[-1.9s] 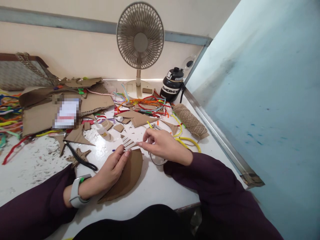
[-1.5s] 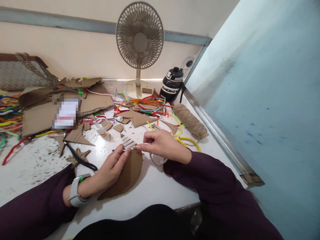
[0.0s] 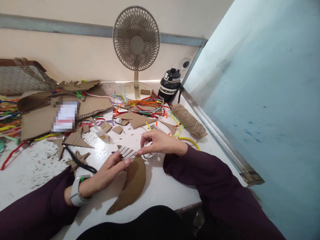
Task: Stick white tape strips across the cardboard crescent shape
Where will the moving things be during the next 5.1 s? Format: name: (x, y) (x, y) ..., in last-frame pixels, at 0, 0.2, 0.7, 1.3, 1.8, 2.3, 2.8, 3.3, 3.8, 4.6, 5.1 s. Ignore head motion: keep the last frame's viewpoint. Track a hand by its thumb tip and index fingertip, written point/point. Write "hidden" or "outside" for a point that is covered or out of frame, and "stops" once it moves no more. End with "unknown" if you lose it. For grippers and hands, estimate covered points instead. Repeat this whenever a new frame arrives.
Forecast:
cardboard crescent: (135, 179) (135, 178) (135, 173) (132, 170) (131, 169) (131, 168) (131, 169) (131, 170) (123, 168) (114, 169) (114, 171)
thin white tape roll: (149, 151) (148, 152) (148, 147) (148, 147) (148, 147) (148, 147) (148, 147) (148, 147) (148, 147) (145, 148) (142, 148)
scissors with red and yellow handles: (174, 137) (174, 137) (174, 137) (172, 142) (162, 153) (145, 170) (151, 168) (153, 167) (176, 144) (193, 146) (193, 146)
left hand: (131, 158)/(131, 160) (132, 152)/(129, 159) (131, 147)/(124, 156) (129, 145)/(128, 154) (129, 145)/(130, 155) (129, 144)/(129, 155) (129, 145)/(131, 154) (129, 145)/(130, 154) (122, 144)/(116, 149) (119, 142)/(122, 142) (119, 143)/(122, 142)
right hand: (136, 154)/(142, 149) (137, 152)/(139, 147) (185, 151)/(182, 145) (182, 150)/(186, 147) unknown

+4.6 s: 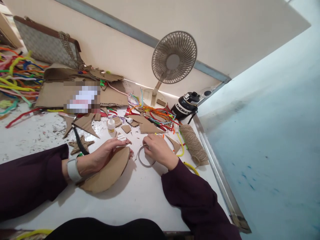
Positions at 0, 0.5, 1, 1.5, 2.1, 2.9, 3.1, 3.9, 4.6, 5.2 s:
cardboard crescent: (115, 167) (116, 169) (116, 170) (116, 172) (117, 180) (114, 176) (114, 179) (119, 183) (114, 186) (126, 181)
thin white tape roll: (146, 156) (145, 156) (144, 158) (144, 159) (146, 165) (147, 160) (146, 160) (146, 164) (148, 165) (161, 152)
left hand: (128, 142)/(130, 143) (129, 143)/(130, 143) (130, 146)/(131, 146) (130, 148)/(132, 148) (129, 163)/(132, 162) (134, 159)/(137, 159) (135, 162)/(137, 162) (140, 167)/(141, 163) (138, 167)/(135, 163) (135, 165)/(129, 157)
right hand: (147, 147)/(145, 146) (149, 146)/(148, 146) (149, 148)/(147, 148) (149, 155)/(144, 149) (140, 160)/(138, 165) (142, 155)/(143, 155) (142, 156)/(142, 156) (141, 159)/(140, 159) (144, 164)/(141, 162) (152, 149)/(152, 151)

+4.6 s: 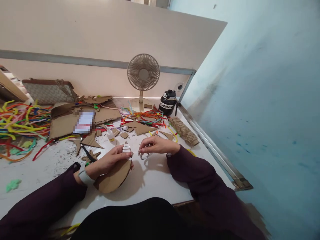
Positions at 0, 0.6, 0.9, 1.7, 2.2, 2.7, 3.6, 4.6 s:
cardboard crescent: (121, 171) (131, 170) (131, 167) stops
thin white tape roll: (145, 154) (154, 141) (159, 146) (148, 154) stops
right hand: (140, 152)/(139, 154) (146, 142)/(147, 144) (145, 143)/(147, 147) (136, 150)/(138, 153) (135, 148)/(138, 152) (135, 149)/(138, 152) (136, 149)/(139, 152) (134, 150)/(143, 151)

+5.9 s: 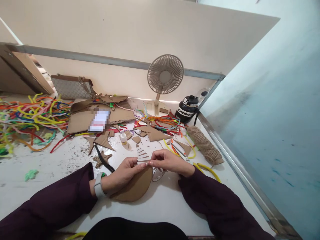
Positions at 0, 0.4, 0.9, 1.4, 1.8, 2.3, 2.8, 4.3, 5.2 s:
thin white tape roll: (158, 173) (159, 167) (159, 160) (159, 154) stops
scissors with red and yellow handles: (197, 165) (197, 165) (197, 165) (197, 165) (190, 163) (196, 167) (177, 195) (167, 193) (168, 191)
left hand: (147, 165)/(151, 164) (146, 159)/(149, 158) (146, 158)/(148, 157) (147, 160)/(145, 162) (146, 161)/(145, 163) (146, 159)/(146, 161) (146, 158)/(146, 162) (147, 159)/(147, 159) (148, 160)/(145, 160)
right hand: (148, 163)/(152, 166) (151, 158)/(155, 161) (152, 157)/(152, 154) (179, 163)/(179, 158) (200, 178)/(199, 170) (198, 179)/(203, 177) (189, 208)/(188, 228) (167, 206)/(179, 214) (170, 203)/(179, 215)

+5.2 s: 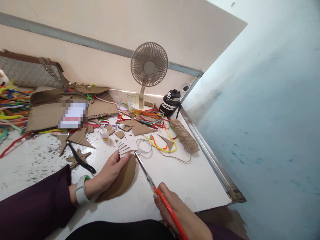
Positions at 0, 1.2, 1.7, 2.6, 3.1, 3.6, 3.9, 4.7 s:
cardboard crescent: (126, 173) (122, 170) (120, 163) (122, 168) (122, 169) (125, 174) (125, 172) (126, 179)
thin white tape roll: (144, 146) (143, 149) (141, 147) (146, 154) (146, 152) (147, 147) (147, 162) (146, 176)
scissors with red and yellow handles: (151, 182) (178, 154) stops
left hand: (131, 154)/(129, 155) (127, 152)/(128, 152) (124, 148)/(126, 146) (127, 153)/(130, 148) (127, 154)/(130, 148) (130, 160)/(132, 153) (128, 157)/(130, 151) (133, 166)/(135, 162)
right hand: (153, 193)/(161, 202) (151, 160)/(149, 154) (144, 152)/(143, 155) (143, 153)/(138, 148) (140, 150)/(139, 152) (146, 145)/(145, 147) (142, 153)/(142, 156) (135, 161)/(139, 164)

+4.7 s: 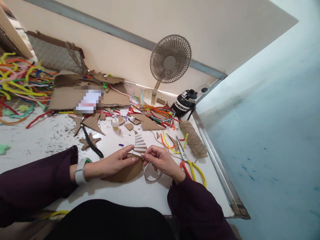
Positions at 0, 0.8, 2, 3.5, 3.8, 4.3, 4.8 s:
left hand: (140, 159)/(142, 156) (137, 158)/(141, 155) (137, 156)/(138, 155) stops

